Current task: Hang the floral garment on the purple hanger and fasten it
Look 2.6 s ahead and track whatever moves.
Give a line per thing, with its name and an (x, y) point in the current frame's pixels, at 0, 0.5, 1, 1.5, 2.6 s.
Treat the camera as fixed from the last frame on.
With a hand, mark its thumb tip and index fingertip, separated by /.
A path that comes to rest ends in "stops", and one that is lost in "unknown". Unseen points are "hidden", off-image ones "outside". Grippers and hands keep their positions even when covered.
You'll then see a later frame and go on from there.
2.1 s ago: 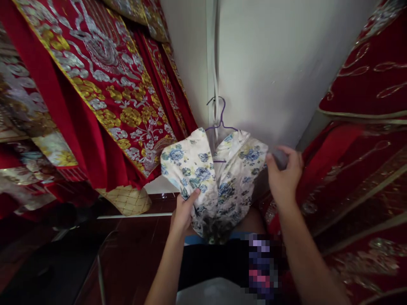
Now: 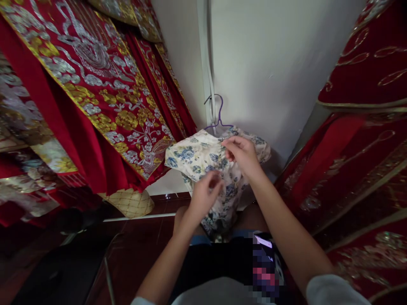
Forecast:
white and blue floral garment: (218, 174) (218, 174) (214, 182) (233, 206) (207, 189)
left hand: (223, 182)/(223, 175) (204, 128)/(204, 134) unknown
right hand: (221, 141)/(224, 145) (223, 153)/(226, 159) (230, 190)/(233, 195) (238, 199)/(240, 205) (223, 151)/(225, 155)

